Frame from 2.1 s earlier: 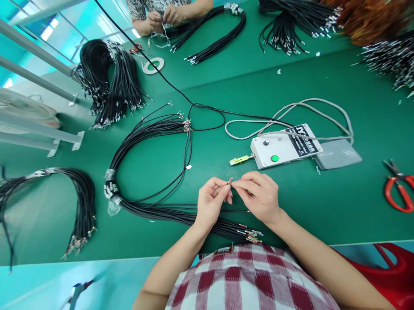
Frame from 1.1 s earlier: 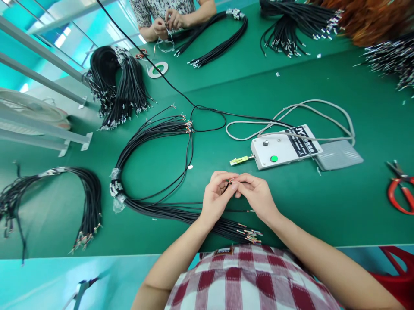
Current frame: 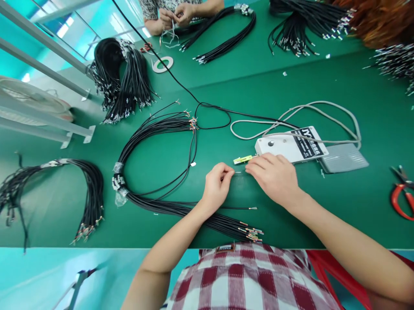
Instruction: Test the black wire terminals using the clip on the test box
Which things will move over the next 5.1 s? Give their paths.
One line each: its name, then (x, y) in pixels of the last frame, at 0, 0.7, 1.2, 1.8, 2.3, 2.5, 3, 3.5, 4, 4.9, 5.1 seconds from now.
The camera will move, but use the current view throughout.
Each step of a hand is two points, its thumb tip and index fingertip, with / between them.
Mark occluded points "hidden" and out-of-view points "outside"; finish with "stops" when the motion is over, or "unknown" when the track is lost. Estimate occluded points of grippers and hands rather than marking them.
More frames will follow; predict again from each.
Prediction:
black wire with terminals: (181, 203) (180, 198) (181, 198) (181, 200) (152, 192) (176, 145) hidden hidden hidden hidden hidden
left hand: (234, 172)/(234, 177) (231, 160)/(230, 165) (232, 160)/(231, 165) (230, 161)/(229, 165) (188, 136)/(187, 139) (155, 124)/(155, 125) (249, 218)/(251, 216) (240, 193)/(241, 196) (237, 189)/(239, 192) (237, 186)/(235, 188) (235, 187)/(231, 184)
right hand: (248, 168)/(247, 169) (250, 154)/(248, 163) (251, 156)/(247, 159) (283, 174)/(279, 171) (258, 212)/(250, 203) (254, 213)/(249, 211) (256, 194)/(253, 195) (254, 190)/(251, 188) (243, 184)/(242, 185) (240, 183)/(240, 188) (243, 180)/(239, 185)

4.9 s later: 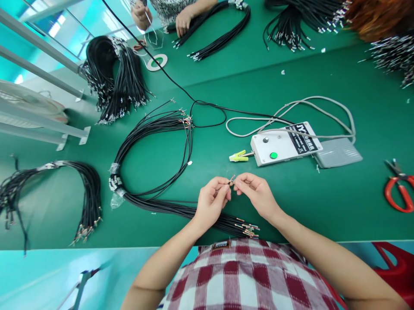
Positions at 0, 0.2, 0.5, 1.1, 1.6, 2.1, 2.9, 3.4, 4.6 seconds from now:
black wire with terminals: (182, 201) (183, 202) (181, 203) (184, 202) (181, 202) (172, 199) (177, 195) (170, 201) hidden
left hand: (231, 183)/(230, 186) (230, 184)/(227, 181) (230, 186)/(225, 182) (233, 184)/(235, 185) (235, 178)/(233, 184) (225, 160)/(225, 164) (226, 158)/(227, 161) (221, 159)/(221, 162) (228, 199)/(227, 200)
right hand: (235, 180)/(235, 186) (237, 177)/(235, 183) (229, 182)/(229, 183) (235, 183)/(236, 187) (238, 182)/(240, 184) (244, 156)/(244, 155) (269, 159)/(264, 152) (279, 168)/(275, 166) (260, 186)/(256, 184)

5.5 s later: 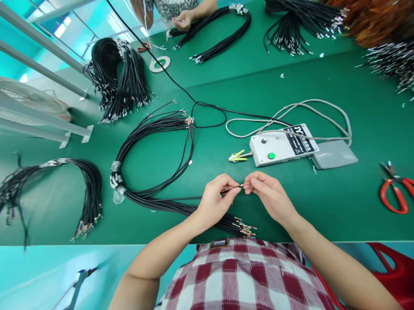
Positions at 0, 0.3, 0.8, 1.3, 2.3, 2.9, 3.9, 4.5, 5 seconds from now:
black wire with terminals: (184, 199) (185, 199) (183, 200) (186, 199) (176, 200) (178, 198) (181, 198) (181, 168) hidden
left hand: (241, 187)/(238, 191) (239, 185)/(235, 189) (238, 184)/(232, 188) (240, 178)/(238, 179) (228, 158)/(224, 163) (227, 157)/(226, 161) (226, 158)/(225, 162) (173, 130)/(172, 133) (223, 224)/(224, 221)
right hand: (250, 178)/(247, 181) (245, 183)/(243, 185) (242, 180)/(240, 182) (239, 181)/(240, 186) (244, 153)/(242, 155) (244, 152)/(242, 156) (276, 171)/(273, 168) (265, 183)/(262, 181) (261, 185)/(256, 180)

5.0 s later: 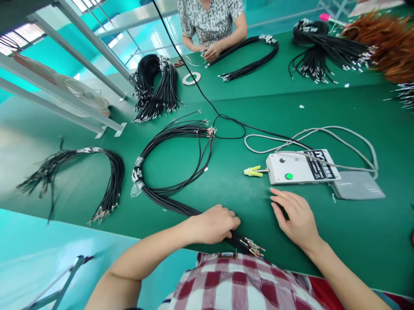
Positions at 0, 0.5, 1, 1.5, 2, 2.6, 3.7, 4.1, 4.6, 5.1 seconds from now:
black wire with terminals: (188, 206) (199, 204) (200, 201) (200, 203) stops
left hand: (231, 237)/(232, 234) (254, 212)/(249, 214) (251, 197)/(254, 203) (256, 204)/(248, 204) (250, 199)/(245, 205) (251, 198)/(244, 202) (253, 195)/(252, 193) (249, 192)/(245, 195) (246, 192)/(247, 196) (242, 195)/(248, 196)
right hand: (274, 203)/(270, 198) (263, 206)/(259, 204) (256, 209)/(250, 208) (258, 193)/(254, 196) (259, 194)/(255, 192) (254, 199)/(254, 200) (248, 195)/(247, 200) (252, 194)/(252, 199) (250, 194)/(247, 195) (258, 196)/(257, 194)

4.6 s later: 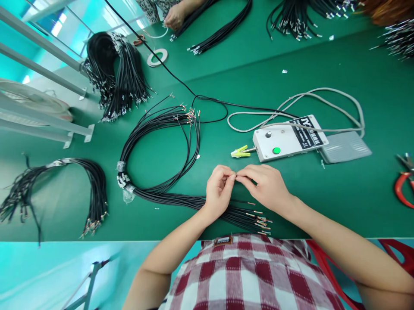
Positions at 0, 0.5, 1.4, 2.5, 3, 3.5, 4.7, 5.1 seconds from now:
black wire with terminals: (188, 196) (189, 195) (180, 194) (179, 193) (170, 186) (171, 180) hidden hidden
black wire with terminals: hidden hidden (216, 192) (216, 192) (216, 192) (216, 192) (187, 193) (187, 192)
left hand: (235, 175)/(235, 179) (230, 180)/(236, 179) (227, 155)/(225, 159) (224, 155)/(222, 159) (215, 159)/(209, 149) (200, 152)/(201, 146) (239, 178)/(238, 180) (239, 178)/(238, 180)
right hand: (238, 176)/(237, 177) (247, 177)/(246, 175) (245, 144)/(248, 156) (287, 160)/(284, 166) (245, 203)/(240, 194) (262, 184)/(258, 179) (242, 179)/(243, 178) (241, 177)/(241, 179)

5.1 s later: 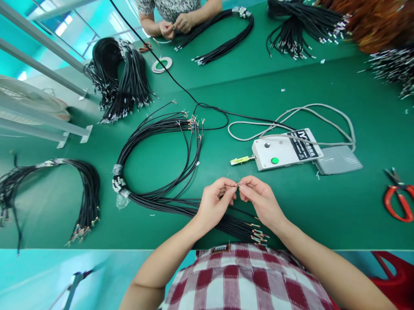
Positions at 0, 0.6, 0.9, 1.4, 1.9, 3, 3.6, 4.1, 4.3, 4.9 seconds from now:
black wire with terminals: (186, 200) (188, 199) (189, 199) (190, 197) (181, 198) (184, 197) (193, 184) (192, 180) stops
left hand: (238, 187)/(237, 188) (238, 182)/(235, 184) (237, 181)/(234, 185) (235, 179)/(237, 182) (227, 162)/(226, 165) (228, 162)/(227, 165) (194, 143)/(193, 146) (242, 199)/(246, 195) (252, 204)/(253, 207) (246, 194)/(247, 198)
right hand: (240, 185)/(240, 187) (239, 185)/(240, 191) (248, 184)/(245, 187) (243, 179)/(244, 180) (248, 157)/(246, 160) (283, 177)/(277, 176) (261, 203)/(254, 201) (264, 194)/(259, 191) (265, 191)/(261, 189) (253, 184)/(249, 186)

